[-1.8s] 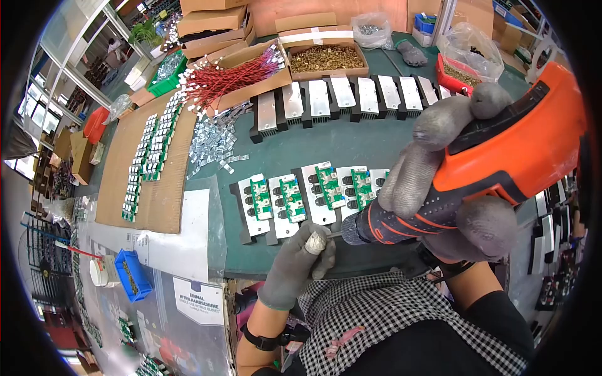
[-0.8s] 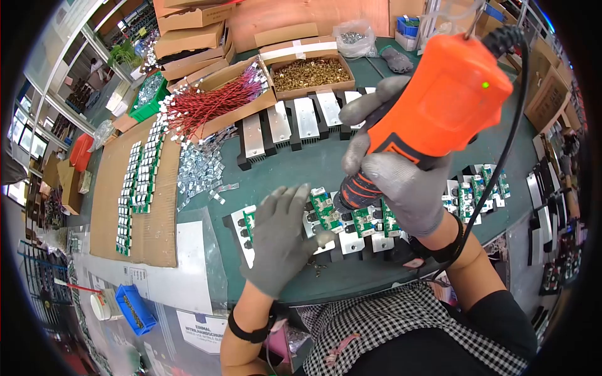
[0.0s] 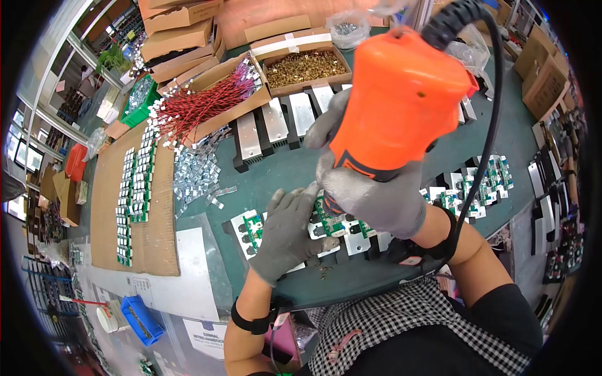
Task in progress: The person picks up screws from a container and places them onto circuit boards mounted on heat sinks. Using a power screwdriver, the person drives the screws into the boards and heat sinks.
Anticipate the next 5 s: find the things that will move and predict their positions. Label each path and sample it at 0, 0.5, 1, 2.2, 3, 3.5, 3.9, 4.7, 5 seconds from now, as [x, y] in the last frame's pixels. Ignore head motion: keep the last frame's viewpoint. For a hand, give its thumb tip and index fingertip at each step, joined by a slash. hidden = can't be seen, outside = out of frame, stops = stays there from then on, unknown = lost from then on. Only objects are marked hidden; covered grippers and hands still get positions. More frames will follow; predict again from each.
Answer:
orange power screwdriver: [390, 122] [364, 124] [485, 200] [514, 167] [461, 138] [441, 135] [480, 181] [551, 198] [546, 182]
left hand: [340, 246]/[315, 191] [341, 245]/[314, 201] [332, 275]/[327, 267] [368, 244]/[351, 212] [373, 244]/[357, 186] [374, 240]/[360, 191] [328, 285]/[314, 280] [381, 253]/[376, 234] [381, 245]/[376, 226]
right hand: [324, 164]/[329, 106] [320, 174]/[312, 114] [407, 245]/[436, 138] [465, 198]/[480, 96] [398, 164]/[416, 111] [384, 176]/[394, 110] [442, 227]/[439, 121] [544, 238]/[553, 121] [542, 224]/[545, 107]

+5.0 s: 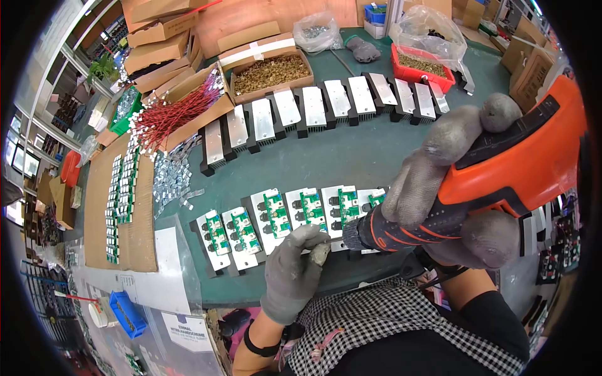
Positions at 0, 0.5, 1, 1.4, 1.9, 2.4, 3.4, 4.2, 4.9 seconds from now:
orange power screwdriver: [489, 177] [497, 149] [494, 154] [455, 138] [430, 133] [444, 129] [513, 209] [524, 173] [497, 150]
left hand: [324, 247]/[313, 227] [331, 227]/[320, 205] [330, 231]/[314, 210] [370, 245]/[344, 185] [359, 240]/[346, 183] [337, 233]/[319, 186] [310, 264]/[304, 257] [358, 246]/[344, 220] [388, 237]/[377, 175]
right hand: [482, 239]/[485, 70] [481, 205]/[493, 70] [465, 182]/[475, 66] [388, 166]/[410, 100] [368, 167]/[380, 110] [406, 168]/[401, 77] [497, 235]/[503, 116] [484, 194]/[511, 100] [445, 167]/[471, 110]

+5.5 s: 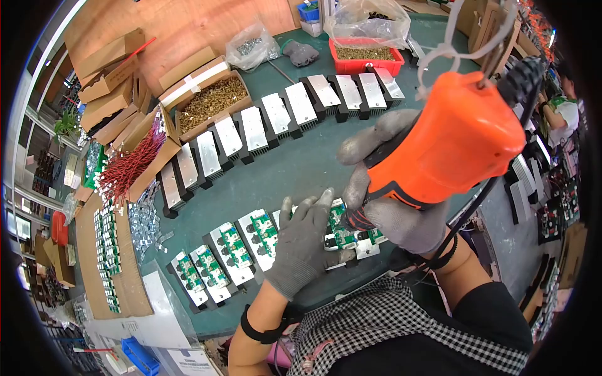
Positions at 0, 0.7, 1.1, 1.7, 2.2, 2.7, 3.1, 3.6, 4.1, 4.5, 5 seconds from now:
orange power screwdriver: [435, 155] [463, 163] [468, 164] [470, 172] [475, 170] [435, 158] [423, 152] [415, 155] [405, 159] [413, 161] [410, 154]
left hand: [350, 255]/[329, 195] [333, 240]/[334, 229] [338, 242]/[330, 231] [335, 243]/[320, 233] [339, 242]/[329, 234] [360, 260]/[325, 201] [350, 254]/[326, 201] [348, 254]/[325, 199] [350, 252]/[330, 200] [349, 256]/[330, 200] [345, 255]/[328, 202]
right hand: [356, 201]/[376, 127] [412, 215]/[430, 88] [400, 207]/[423, 97] [441, 224]/[447, 83] [439, 217]/[447, 84] [360, 197]/[380, 118] [343, 200]/[366, 121] [331, 207]/[350, 123] [329, 206]/[342, 134] [335, 204]/[347, 136] [338, 199]/[352, 138]

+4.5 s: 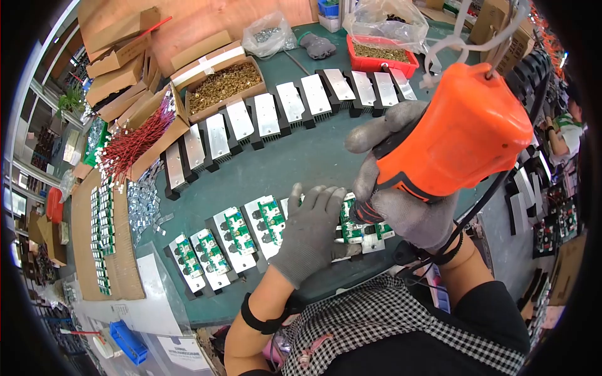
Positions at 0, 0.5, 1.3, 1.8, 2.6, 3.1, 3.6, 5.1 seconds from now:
orange power screwdriver: [440, 150] [438, 145] [483, 178] [449, 202] [530, 198] [522, 176] [517, 157] [472, 149]
left hand: [356, 248]/[342, 191] [352, 248]/[339, 192] [348, 237]/[322, 189] [263, 291]/[256, 286] [340, 252]/[336, 220] [342, 240]/[340, 212] [361, 235]/[353, 203] [381, 232]/[377, 177]
right hand: [361, 188]/[383, 120] [364, 183]/[386, 123] [453, 219]/[458, 88] [423, 242]/[425, 122] [524, 260]/[550, 105] [525, 244]/[537, 89] [511, 184]/[505, 79] [415, 170]/[440, 114]

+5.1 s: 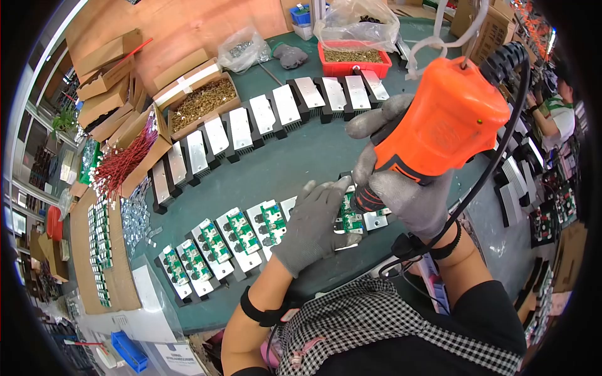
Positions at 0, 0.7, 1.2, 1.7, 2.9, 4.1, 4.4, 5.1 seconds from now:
orange power screwdriver: [428, 139] [443, 132] [429, 134] [425, 128] [421, 191] [456, 197] [505, 170] [530, 114]
left hand: [356, 237]/[346, 181] [363, 232]/[354, 171] [358, 234]/[345, 174] [357, 233]/[346, 174] [238, 294]/[230, 288] [303, 286]/[294, 280] [337, 272]/[335, 263] [389, 210]/[380, 169]
right hand: [365, 170]/[382, 106] [403, 159]/[415, 82] [386, 160]/[402, 89] [385, 157]/[400, 85] [434, 217]/[415, 94] [432, 245]/[422, 107] [496, 206]/[484, 90] [545, 153]/[527, 49]

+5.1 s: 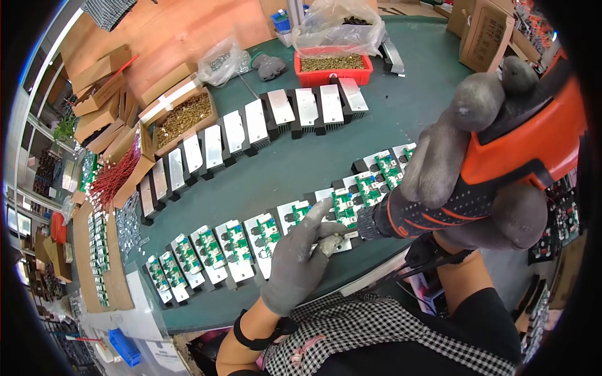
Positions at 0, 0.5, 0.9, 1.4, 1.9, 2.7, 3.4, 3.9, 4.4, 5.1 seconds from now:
orange power screwdriver: [499, 164] [475, 138] [440, 123] [425, 129] [405, 132] [344, 188] [477, 204] [513, 144] [464, 106] [444, 103]
left hand: [338, 241]/[326, 199] [338, 231]/[325, 190] [351, 245]/[337, 176] [347, 243]/[339, 183] [350, 241]/[342, 187] [225, 298]/[218, 293] [304, 256]/[300, 234] [354, 233]/[354, 200] [389, 220]/[361, 164] [378, 218]/[359, 169]
right hand: [517, 228]/[506, 44] [495, 209]/[478, 32] [382, 157]/[403, 77] [363, 170]/[377, 103] [357, 177]/[350, 110] [286, 239]/[288, 116] [492, 245]/[459, 40] [526, 216]/[508, 59] [419, 132]/[428, 68] [395, 134]/[406, 80]

